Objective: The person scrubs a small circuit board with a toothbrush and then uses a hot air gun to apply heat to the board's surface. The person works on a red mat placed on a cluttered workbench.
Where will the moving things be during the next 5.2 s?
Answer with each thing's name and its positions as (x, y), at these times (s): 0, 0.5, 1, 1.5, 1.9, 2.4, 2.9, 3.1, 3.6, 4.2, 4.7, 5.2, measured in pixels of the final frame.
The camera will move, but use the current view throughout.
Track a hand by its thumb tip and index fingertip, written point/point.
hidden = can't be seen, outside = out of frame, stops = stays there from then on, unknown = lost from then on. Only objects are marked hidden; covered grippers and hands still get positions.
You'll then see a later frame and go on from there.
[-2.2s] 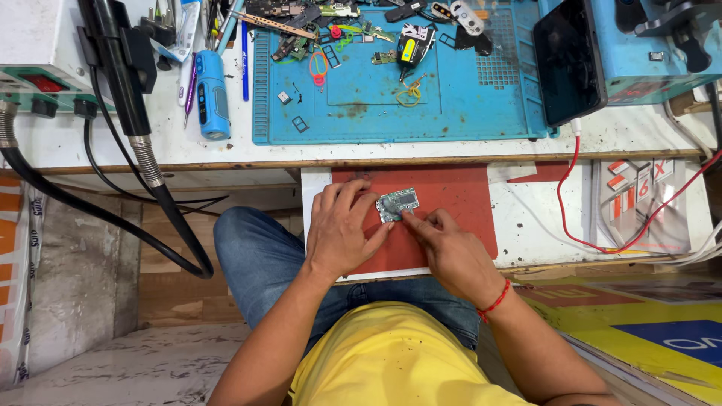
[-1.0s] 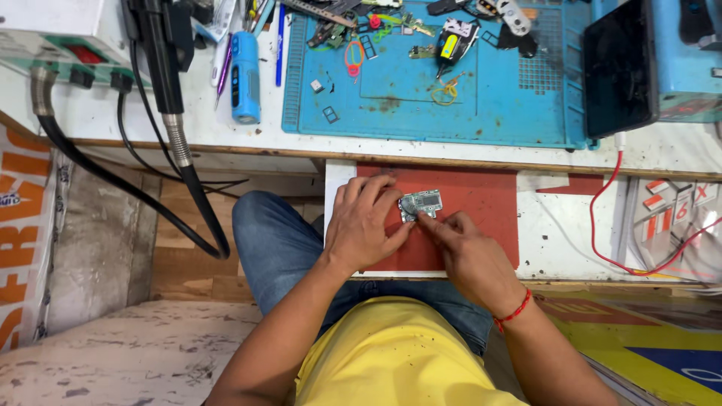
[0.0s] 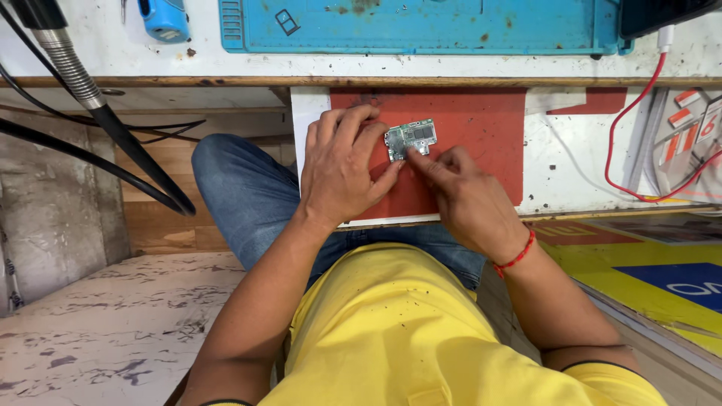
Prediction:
small purple toothbrush: (402, 145) (412, 138) (418, 132) (417, 139) (425, 122) (420, 123) (396, 140) (405, 148) (416, 144) (416, 137) (429, 134) (428, 135)
right hand: (442, 180)/(412, 148) (448, 176)/(421, 141) (454, 176)/(426, 139) (458, 181)/(430, 145) (455, 168)/(438, 131) (450, 169)/(431, 136) (434, 183)/(405, 144) (442, 185)/(411, 148) (454, 185)/(427, 148) (452, 181)/(425, 141) (457, 183)/(439, 146) (452, 178)/(435, 146)

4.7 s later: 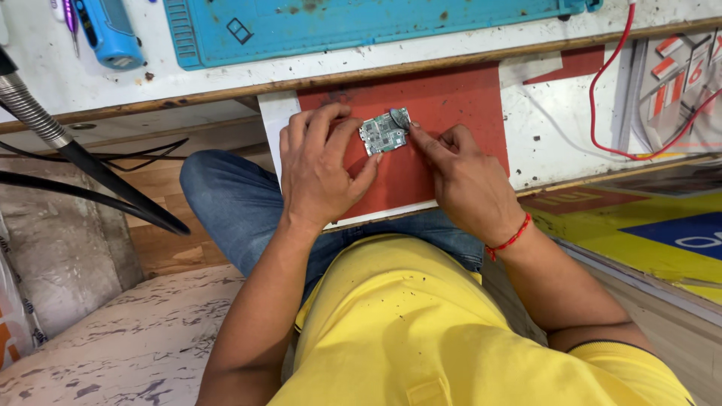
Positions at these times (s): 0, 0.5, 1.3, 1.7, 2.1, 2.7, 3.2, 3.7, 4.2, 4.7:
small purple toothbrush: (402, 120) (401, 122) (392, 128) (384, 137) (397, 114) (392, 132) (399, 116) (393, 115) (397, 112) (394, 124)
left hand: (377, 160)/(360, 126) (377, 162)/(359, 125) (375, 159)/(358, 123) (374, 159)/(357, 122) (373, 160)/(357, 123) (371, 161)/(354, 124) (375, 161)/(353, 140) (373, 162)/(352, 129) stops
right hand: (438, 167)/(413, 131) (432, 162)/(410, 131) (432, 164)/(406, 137) (427, 175)/(396, 140) (432, 154)/(410, 122) (433, 169)/(404, 138) (434, 160)/(413, 127) (429, 160)/(407, 128) (430, 152)/(411, 122) (433, 165)/(406, 132)

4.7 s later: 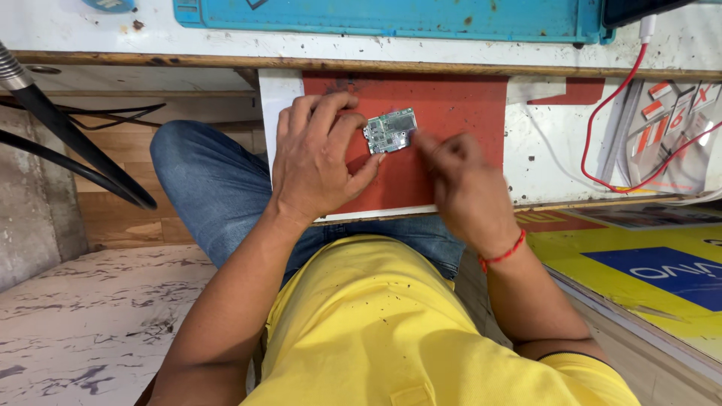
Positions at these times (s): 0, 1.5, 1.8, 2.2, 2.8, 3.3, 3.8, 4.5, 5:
small purple toothbrush: (403, 125) (382, 145) (370, 133) (390, 134) (390, 139) (405, 133) (416, 116) (404, 131) (400, 131)
left hand: (376, 160)/(361, 127) (375, 163)/(355, 124) (375, 161)/(355, 120) (379, 159)/(359, 119) (377, 157)/(361, 119) (382, 154)/(370, 112) stops
right hand: (436, 172)/(415, 135) (419, 182)/(400, 153) (405, 168)/(385, 136) (431, 169)/(409, 135) (430, 176)/(408, 144) (428, 172)/(416, 139) (444, 167)/(427, 131) (436, 169)/(415, 135) (434, 174)/(409, 133)

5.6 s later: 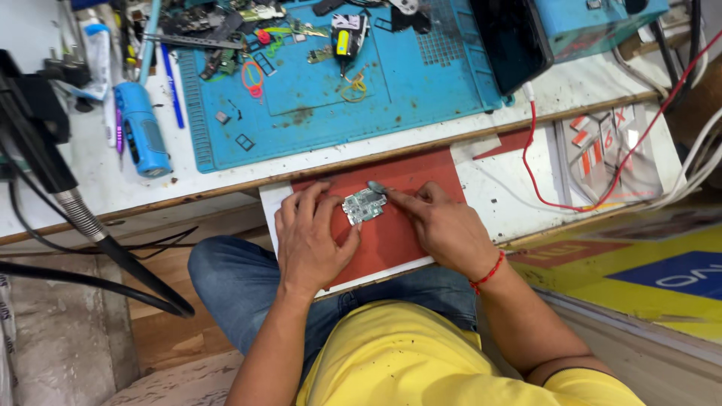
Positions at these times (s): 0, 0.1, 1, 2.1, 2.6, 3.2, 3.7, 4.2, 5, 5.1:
small purple toothbrush: (378, 188) (373, 195) (364, 203) (349, 217) (350, 215) (357, 209) (350, 214) (365, 211) (361, 191) (354, 211)
right hand: (411, 215)/(391, 190) (408, 221)/(383, 197) (396, 224)/(371, 202) (387, 237)/(356, 216) (379, 231)/(347, 212) (395, 237)/(370, 213) (387, 239)/(363, 219) (405, 234)/(376, 212) (397, 221)/(375, 199) (395, 236)/(364, 212)

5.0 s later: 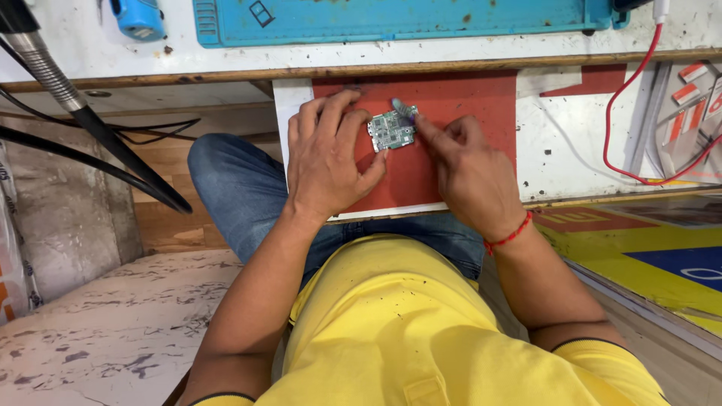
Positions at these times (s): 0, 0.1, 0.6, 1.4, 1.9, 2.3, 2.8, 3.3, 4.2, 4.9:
small purple toothbrush: (404, 111) (391, 134) (397, 131) (396, 128) (392, 132) (398, 128) (400, 118) (393, 120) (408, 107) (388, 138)
right hand: (438, 155)/(420, 123) (432, 172)/(402, 137) (436, 170)/(407, 136) (439, 168)/(406, 133) (439, 168)/(407, 139) (438, 171)/(412, 136) (440, 162)/(411, 126) (431, 157)/(406, 126) (441, 148)/(419, 116) (428, 171)/(403, 143)

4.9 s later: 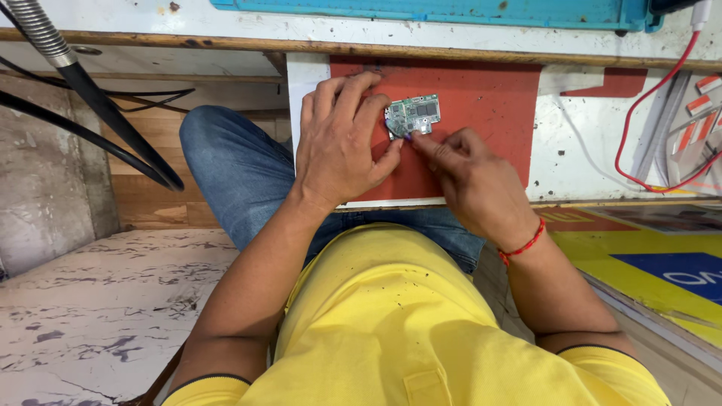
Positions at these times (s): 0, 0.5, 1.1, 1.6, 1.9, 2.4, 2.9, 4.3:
small purple toothbrush: (400, 130) (414, 118) (415, 99) (430, 104) (430, 115) (425, 117) (419, 126) (425, 107)
right hand: (439, 167)/(416, 136) (453, 161)/(427, 127) (446, 148)/(430, 113) (461, 152)/(447, 116) (453, 162)/(441, 126) (450, 162)/(437, 126) (451, 160)/(432, 129) (456, 155)/(434, 113)

